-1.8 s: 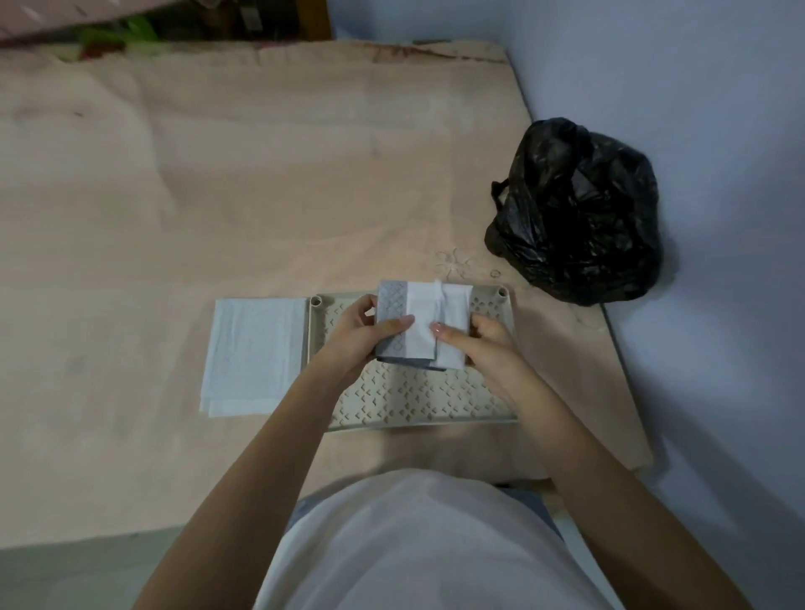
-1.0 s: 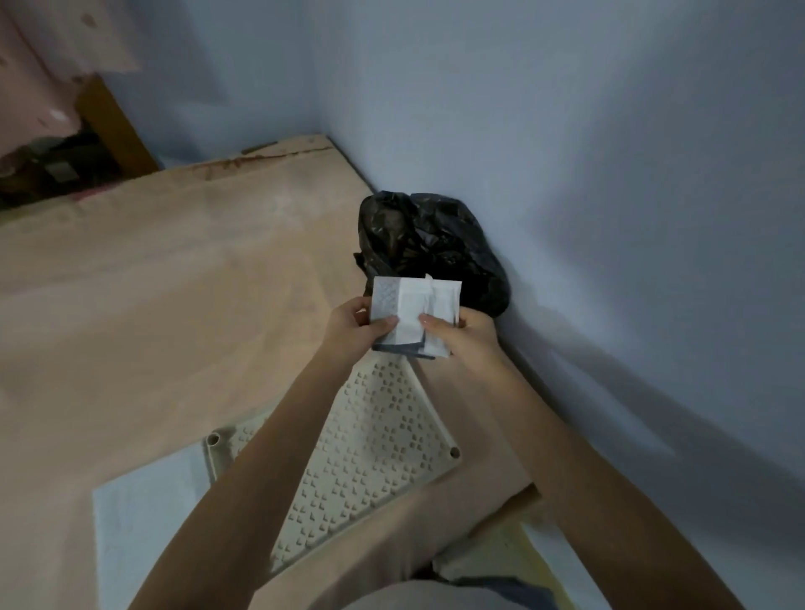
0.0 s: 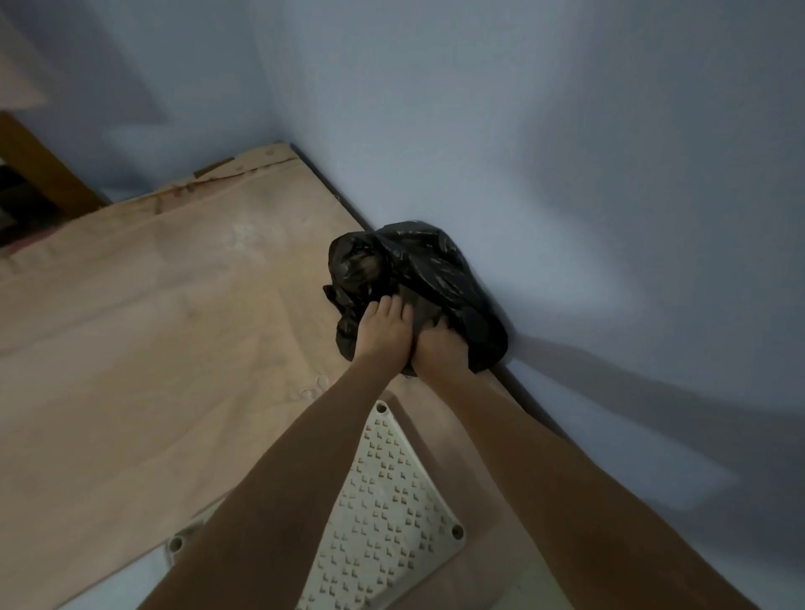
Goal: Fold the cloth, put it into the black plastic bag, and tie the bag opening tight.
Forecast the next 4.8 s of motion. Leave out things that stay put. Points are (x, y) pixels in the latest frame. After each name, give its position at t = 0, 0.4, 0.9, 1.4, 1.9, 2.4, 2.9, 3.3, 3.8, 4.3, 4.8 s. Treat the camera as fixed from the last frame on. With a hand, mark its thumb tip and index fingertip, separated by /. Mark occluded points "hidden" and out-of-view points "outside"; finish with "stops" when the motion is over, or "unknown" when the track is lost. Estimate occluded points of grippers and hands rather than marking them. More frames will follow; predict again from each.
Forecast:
small folded white and gray cloth: (416, 314) (409, 319) (414, 325) (414, 331) (410, 339) hidden hidden hidden hidden hidden hidden
black plastic bag: (415, 289) (415, 289) (415, 289) (415, 289) (416, 323) (404, 323) (398, 342) (404, 349) (420, 371) (431, 370) (436, 392)
left hand: (406, 323)/(405, 300) (402, 342)/(402, 321) (412, 356)/(404, 317) (321, 329)/(303, 315) (365, 354)/(359, 348) (283, 326)/(272, 313) (230, 288)/(210, 293) (157, 250)/(166, 245) (329, 228)/(334, 205) (414, 248)/(440, 242) (462, 281)/(412, 269)
right hand: (417, 343)/(434, 325) (410, 364)/(417, 333) (406, 365)/(415, 328) (506, 374)/(506, 366) (482, 345)/(463, 355) (548, 317)/(531, 320) (530, 303)/(542, 309) (630, 260)/(640, 223) (566, 197)/(592, 241) (472, 246)/(482, 240) (445, 268)/(432, 294)

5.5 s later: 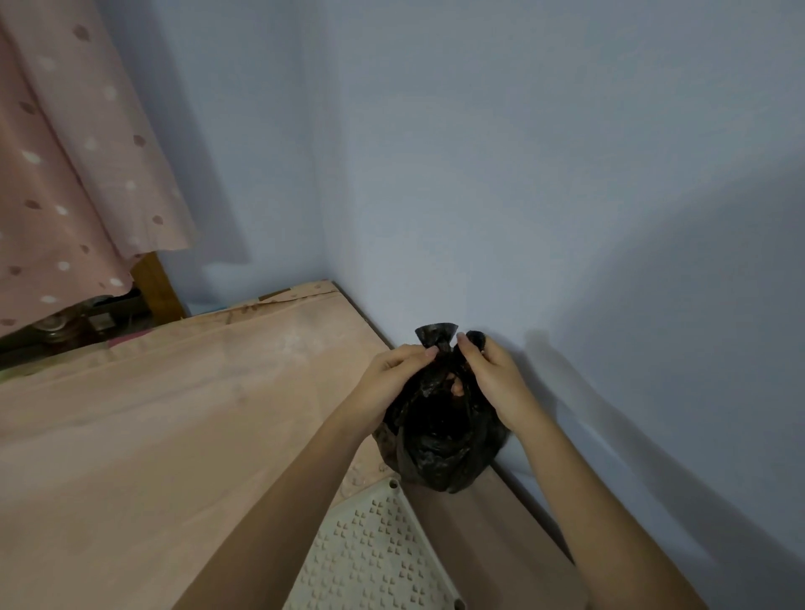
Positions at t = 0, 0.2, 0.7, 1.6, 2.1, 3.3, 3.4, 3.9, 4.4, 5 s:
black plastic bag: (441, 425) (440, 426) (444, 434) (446, 432) (441, 425) (427, 429) (426, 430) (424, 421) (420, 425) (418, 417)
left hand: (437, 347)/(447, 361) (436, 348)/(452, 371) (445, 376)/(448, 388) (439, 375)/(444, 359) (427, 343)/(433, 362) (328, 402)/(326, 410) (330, 399)/(330, 412) (422, 408)/(421, 382) (413, 411)/(412, 388) (379, 415)/(381, 387)
right hand: (457, 334)/(451, 357) (454, 332)/(451, 359) (451, 342)/(444, 360) (453, 345)/(442, 358) (462, 337)/(449, 344) (534, 436)/(521, 444) (529, 435)/(517, 443) (429, 395)/(427, 374) (419, 410)/(424, 389) (424, 408)/(428, 384)

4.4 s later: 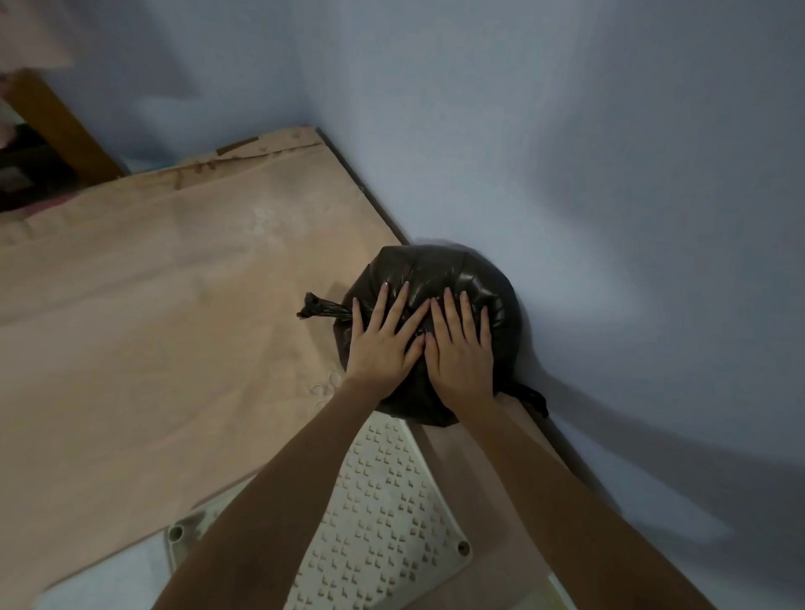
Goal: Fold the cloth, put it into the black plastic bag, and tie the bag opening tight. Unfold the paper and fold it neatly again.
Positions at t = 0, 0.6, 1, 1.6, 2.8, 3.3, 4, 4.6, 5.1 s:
white paper pad with gray center: (107, 579) (107, 579) (107, 579) (107, 579) outside outside outside outside outside
left hand: (423, 334)/(423, 301) (378, 353)/(381, 311) (316, 441)/(307, 392) outside outside outside outside outside outside
right hand: (430, 333)/(439, 302) (441, 344)/(447, 308) (346, 453)/(350, 401) outside/(73, 608) outside outside outside outside outside

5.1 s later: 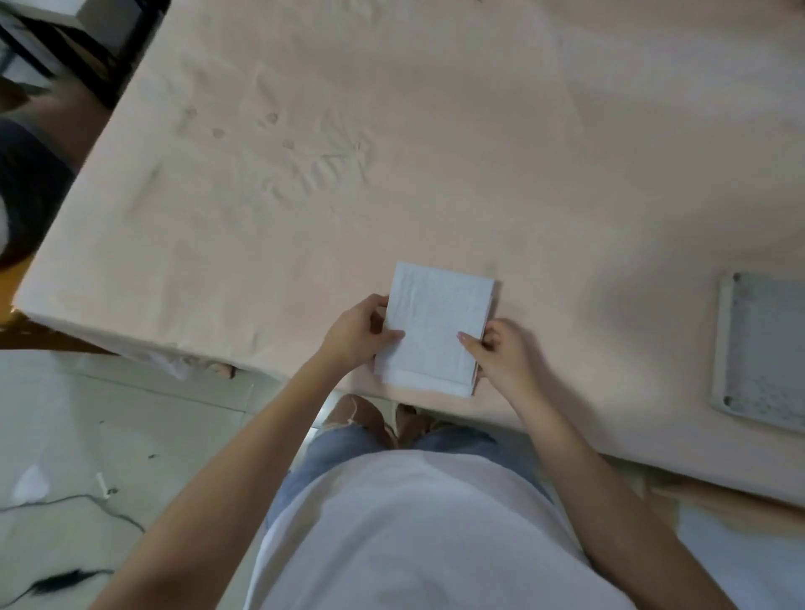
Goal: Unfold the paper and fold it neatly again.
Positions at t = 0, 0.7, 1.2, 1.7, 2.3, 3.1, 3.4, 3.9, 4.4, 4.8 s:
white paper pad with gray center: (435, 328) (436, 328) (435, 328) (450, 275) (449, 277) (451, 268) (457, 243) (456, 244) (456, 243) (452, 249)
left hand: (400, 332)/(393, 304) (402, 375)/(423, 314) (398, 324)/(419, 307) (433, 193)/(417, 196) (429, 200)/(412, 196) (439, 213)/(452, 202) (454, 139)/(444, 151) (456, 145)/(434, 133) (486, 162)/(461, 151) (496, 194)/(471, 164)
right hand: (459, 336)/(472, 343) (439, 383)/(457, 319) (465, 344)/(468, 327) (488, 232)/(494, 214) (484, 231)/(512, 228) (478, 251)/(483, 204) (490, 196)/(504, 172) (496, 158)/(524, 154) (473, 222)/(487, 236) (448, 273)/(469, 275)

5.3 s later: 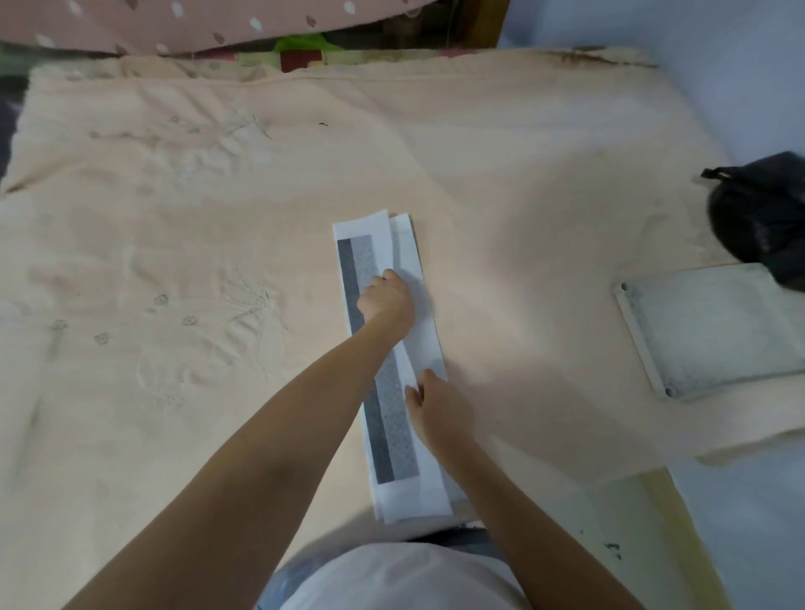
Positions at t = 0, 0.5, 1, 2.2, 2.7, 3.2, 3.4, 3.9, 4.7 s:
white paper pad with gray center: (394, 358) (433, 350) (472, 341) (482, 345) (475, 345) (471, 349) (471, 350) (462, 363) (388, 365)
left hand: (386, 315)/(377, 281) (472, 276)/(457, 244) (535, 275)/(522, 254) (400, 316)/(384, 303) (389, 318)/(358, 315) (398, 324)/(388, 330) (400, 319)/(387, 326) (343, 287)/(338, 290) (190, 329)/(185, 329)
right hand: (413, 381)/(422, 395) (515, 357)/(521, 359) (592, 349)/(595, 360) (447, 382)/(451, 373) (385, 401)/(418, 371) (393, 405)/(420, 378) (396, 401)/(415, 380) (334, 390)/(348, 382) (207, 438)/(218, 442)

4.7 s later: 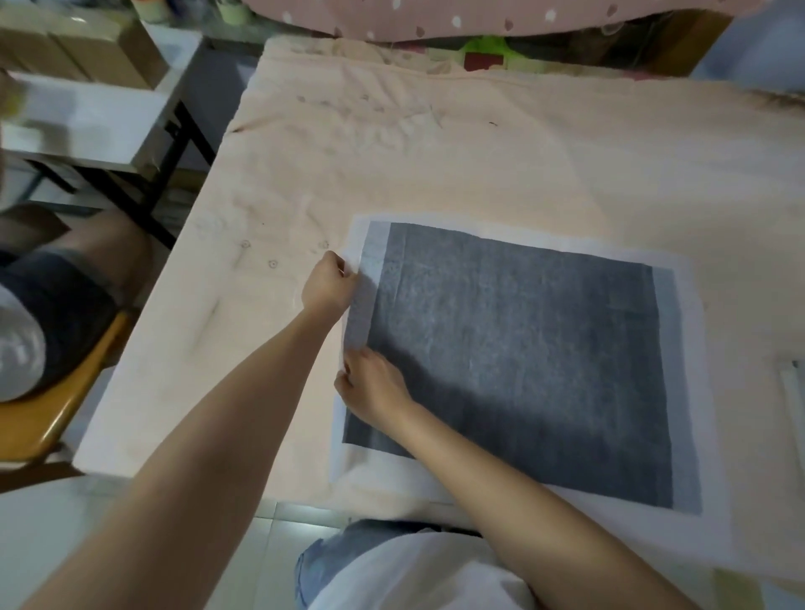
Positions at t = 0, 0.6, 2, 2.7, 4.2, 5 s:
white paper pad with gray center: (518, 358) (508, 354) (514, 374) (520, 368) outside (543, 330)
left hand: (345, 274)/(342, 273) (393, 339)/(377, 302) (439, 487)/(437, 475) (437, 475)/(425, 479) outside (477, 130)/(463, 140)
right hand: (345, 368)/(354, 375) (420, 409)/(426, 381) (555, 542)/(554, 488) (614, 523)/(611, 511) outside (674, 139)/(701, 171)

